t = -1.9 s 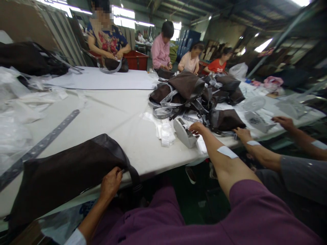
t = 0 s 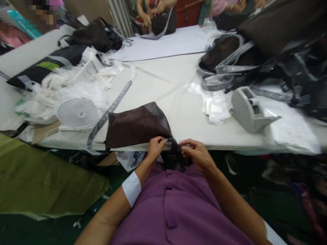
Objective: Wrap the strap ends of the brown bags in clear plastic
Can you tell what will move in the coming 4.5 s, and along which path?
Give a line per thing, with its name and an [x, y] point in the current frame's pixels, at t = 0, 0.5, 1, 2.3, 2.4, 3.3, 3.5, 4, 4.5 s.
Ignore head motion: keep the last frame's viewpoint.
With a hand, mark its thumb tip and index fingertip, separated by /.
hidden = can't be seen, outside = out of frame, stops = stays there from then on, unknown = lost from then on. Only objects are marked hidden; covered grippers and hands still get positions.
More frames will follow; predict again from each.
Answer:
piece of clear tape: [177, 144] [164, 142] hidden hidden hidden hidden hidden hidden hidden
left hand: [166, 140]/[167, 142] [165, 145]/[166, 145] [165, 145]/[166, 146] [165, 145]/[166, 141] [165, 145]/[166, 141] [166, 146]/[165, 147] stops
right hand: [182, 149]/[180, 146] [168, 145]/[164, 144] [167, 143]/[165, 143] [169, 143]/[164, 137] [168, 143]/[163, 137] [170, 147]/[172, 145] [170, 147]/[173, 145] [176, 145]/[178, 144] [169, 150]/[167, 147]

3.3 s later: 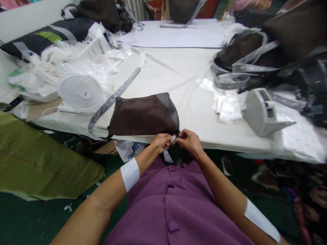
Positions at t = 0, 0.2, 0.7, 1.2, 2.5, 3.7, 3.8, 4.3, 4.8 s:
brown bag with strap: [144, 116] [145, 116] [147, 116] [146, 116] [149, 116] [153, 116] [154, 117] [152, 118] [150, 116]
small clear plastic sleeve: [169, 150] [170, 150] [171, 153] [172, 154] [176, 153] hidden hidden hidden [180, 154]
left hand: [174, 139]/[173, 140] [175, 140]/[173, 139] [177, 140]/[176, 139] [175, 141]/[171, 137] [174, 137]/[171, 139] [182, 137]/[183, 137] [182, 138]/[184, 139] [178, 147]/[180, 145] [170, 142]/[173, 140]
right hand: [178, 140]/[180, 139] [177, 140]/[181, 139] [185, 138]/[186, 138] [178, 143]/[174, 140] [177, 139]/[178, 137] [181, 139]/[180, 144] [181, 140]/[180, 144] [177, 144]/[178, 148] [177, 143]/[178, 144]

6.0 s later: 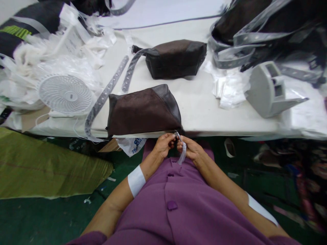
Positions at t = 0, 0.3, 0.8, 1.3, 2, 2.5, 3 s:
small clear plastic sleeve: [182, 150] [181, 150] [177, 140] [180, 145] [179, 151] [177, 149] [172, 145]
left hand: [176, 136]/[174, 137] [174, 136]/[172, 138] [176, 135]/[176, 136] [175, 137]/[179, 135] [174, 139]/[178, 137] [176, 145]/[173, 148] [168, 148]/[170, 150]
right hand: [178, 138]/[179, 138] [177, 137]/[179, 138] [180, 136]/[181, 138] [177, 137]/[178, 139] [176, 140]/[179, 137] [174, 141]/[175, 137] [172, 131]/[173, 135]

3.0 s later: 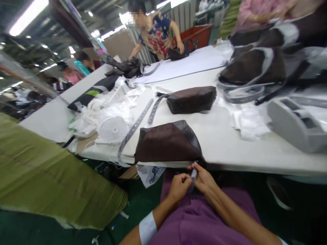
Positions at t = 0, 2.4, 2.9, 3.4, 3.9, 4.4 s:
brown bag with strap: [168, 143] hidden outside stops
brown bag with strap: [191, 100] [191, 100] [187, 100] [179, 110] [187, 144] [184, 130]
left hand: [190, 181]/[192, 183] [214, 52]/[222, 39] [187, 106]/[186, 101] [189, 125]/[186, 121] [196, 173]/[198, 174] [152, 154]/[151, 149]

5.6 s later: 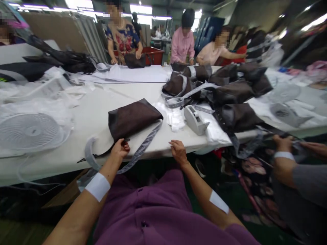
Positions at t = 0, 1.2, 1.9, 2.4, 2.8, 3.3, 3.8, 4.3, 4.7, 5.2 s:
brown bag with strap: [134, 119] [134, 119] [134, 118] [132, 118] [131, 118] [131, 118] [127, 118] stops
small clear plastic sleeve: hidden [175, 128] [173, 131] [175, 133] [164, 139] [143, 150] [138, 162] stops
left hand: [126, 139]/[124, 141] [125, 140]/[125, 142] [131, 142]/[131, 143] [131, 142]/[131, 144] [129, 142]/[128, 144] [126, 143]/[124, 144] stops
right hand: [172, 146]/[168, 143] [178, 128]/[178, 130] [174, 130]/[177, 131] [175, 130]/[178, 129] unknown

